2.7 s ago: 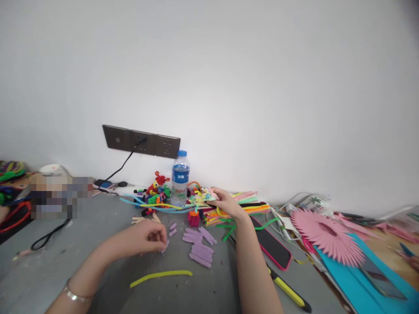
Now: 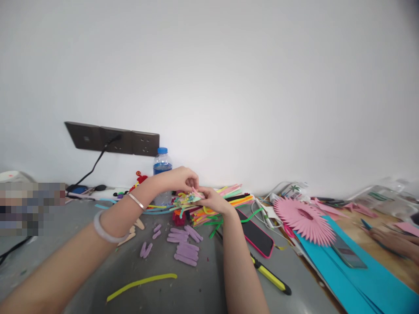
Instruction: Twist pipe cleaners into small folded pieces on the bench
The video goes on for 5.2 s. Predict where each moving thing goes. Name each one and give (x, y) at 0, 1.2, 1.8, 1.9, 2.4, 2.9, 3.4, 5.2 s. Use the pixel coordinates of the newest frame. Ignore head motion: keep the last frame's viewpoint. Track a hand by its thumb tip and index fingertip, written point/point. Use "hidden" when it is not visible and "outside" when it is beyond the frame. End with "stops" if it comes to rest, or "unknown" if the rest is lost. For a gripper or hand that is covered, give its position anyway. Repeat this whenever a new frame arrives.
bundle of pastel pipe cleaners: (197, 198) (196, 197) (198, 194) (200, 193) (210, 191) (199, 186) (199, 185) (200, 194)
long pale pink pipe cleaners: hidden (196, 190) (199, 187) (204, 185) (221, 182) (205, 179) (200, 178) (90, 152)
left hand: (192, 192)/(197, 192) (194, 193)/(195, 186) (196, 187)/(197, 182) (203, 187)/(204, 182) (217, 182)/(223, 181) (203, 179)/(205, 172) (198, 174)/(199, 170) (20, 151)/outside
right hand: (194, 204)/(187, 196) (194, 204)/(187, 195) (196, 199)/(195, 191) (200, 199)/(197, 187) (211, 192)/(211, 184) (198, 189)/(203, 183) (197, 187)/(199, 180) (199, 200)/(197, 186)

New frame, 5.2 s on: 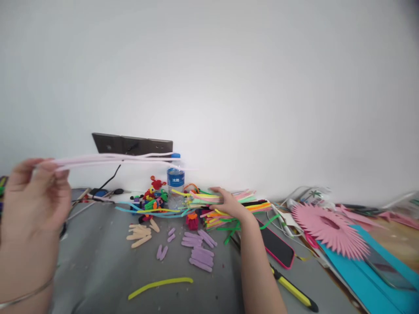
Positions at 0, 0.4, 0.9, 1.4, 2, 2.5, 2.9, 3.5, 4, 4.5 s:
bundle of pastel pipe cleaners: (213, 198) (209, 200) (209, 200) (209, 200) (209, 200) (209, 200) (211, 198) (205, 201) (209, 195) (211, 194)
long pale pink pipe cleaners: (115, 160) (142, 244) (142, 192) (121, 208) (96, 188) (97, 200) stops
left hand: (63, 160)/(38, 160) (112, 193)/(107, 188) (96, 185)/(94, 183) (142, 220)/(143, 224) (83, 175)/(88, 179) (146, 193)/(144, 203) (152, 199)/(150, 208) (155, 203)/(152, 213) stops
right hand: (211, 204)/(209, 191) (173, 210)/(164, 189) (158, 208)/(163, 223) (140, 229)/(139, 240) (162, 225)/(161, 231) (215, 189)/(215, 198) (210, 200)/(208, 192) (206, 206)/(202, 200) (209, 199)/(210, 196) (210, 197)/(211, 195)

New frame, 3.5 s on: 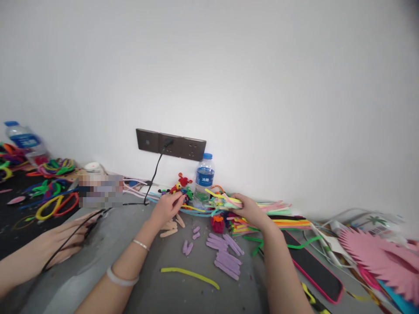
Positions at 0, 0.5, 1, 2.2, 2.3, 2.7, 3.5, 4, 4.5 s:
bundle of pastel pipe cleaners: (233, 203) (238, 198) (240, 197) (241, 202) (241, 202) (241, 202) (241, 202) (241, 202) (232, 201)
small folded purple pipe cleaner piece: (196, 229) (196, 229) (196, 229) hidden hidden (165, 186) (117, 169) (123, 169) (126, 170)
left hand: (184, 197)/(180, 206) (183, 197)/(180, 206) (184, 198)/(180, 207) (197, 233)/(199, 233) (201, 232)/(201, 232) (167, 190)/(167, 184) (118, 170)/(118, 170) (122, 171)/(125, 173) (126, 171)/(128, 173)
right hand: (233, 209)/(227, 202) (237, 202)/(238, 199) (239, 201)/(239, 198) (239, 193)/(239, 186) (239, 194)/(239, 186) (240, 195)/(240, 187) (242, 194)/(242, 188) (242, 195)/(242, 189) (232, 205)/(226, 196)

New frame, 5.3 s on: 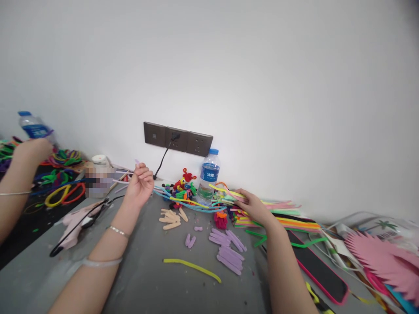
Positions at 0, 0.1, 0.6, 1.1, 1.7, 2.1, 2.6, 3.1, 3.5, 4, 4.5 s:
bundle of pastel pipe cleaners: (236, 198) (236, 198) (237, 196) (238, 196) (239, 195) (241, 195) (242, 196) (242, 196) (242, 196) (241, 198) (245, 194)
small folded purple pipe cleaner piece: (137, 162) (136, 162) (145, 170) (175, 201) (213, 240) (211, 232) (208, 221) (198, 223) stops
left hand: (135, 164)/(138, 166) (135, 164)/(138, 166) (149, 167)/(145, 175) (204, 211)/(198, 216) (213, 242)/(208, 244) (209, 238)/(206, 238) (206, 222)/(203, 224) (198, 223)/(193, 225) (198, 207)/(192, 216) (197, 205)/(193, 214) (192, 196)/(189, 204)
right hand: (236, 201)/(230, 195) (236, 202)/(231, 196) (240, 202)/(237, 197) (235, 199)/(240, 198) (235, 197)/(239, 195) stops

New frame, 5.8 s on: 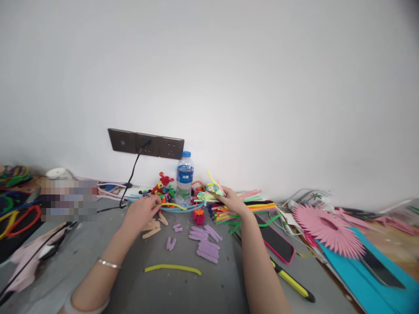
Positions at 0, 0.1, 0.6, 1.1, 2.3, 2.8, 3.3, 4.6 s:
yellow pipe cleaner: (169, 205) (177, 200) (183, 220) (188, 221) stops
long lavender pipe cleaners: hidden hidden hidden (44, 178) hidden (227, 212) (212, 215) (211, 185)
left hand: (159, 204)/(159, 206) (164, 202)/(165, 201) (172, 207)/(177, 202) (164, 197)/(167, 195) unknown
right hand: (213, 194)/(209, 192) (213, 194)/(209, 191) (213, 196)/(209, 193) (213, 198)/(207, 190) (223, 192)/(218, 186) (237, 230)/(202, 196) (245, 201)/(242, 207) (239, 177)/(233, 175)

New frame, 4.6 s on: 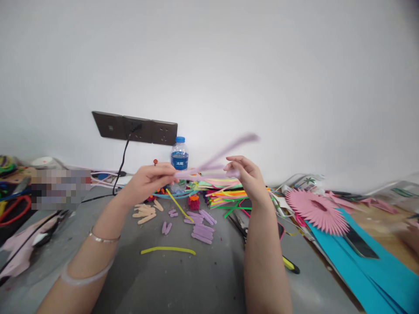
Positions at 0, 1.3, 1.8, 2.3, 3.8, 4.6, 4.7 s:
bundle of pastel pipe cleaners: (213, 181) (217, 172) (225, 177) (224, 181) stops
yellow pipe cleaner: (178, 206) (178, 206) (178, 206) (178, 206) (178, 206) (184, 195) (178, 185)
long lavender pipe cleaners: (204, 171) (164, 185) (167, 190) (169, 191) (163, 192) stops
left hand: (173, 177)/(178, 181) (159, 187)/(160, 189) (161, 191)/(163, 189) (180, 191)/(182, 191) (171, 193)/(172, 195) (184, 197)/(182, 200) (179, 192)/(177, 195)
right hand: (234, 162)/(228, 160) (215, 174)/(215, 171) (222, 178)/(222, 174) (223, 184)/(219, 179) stops

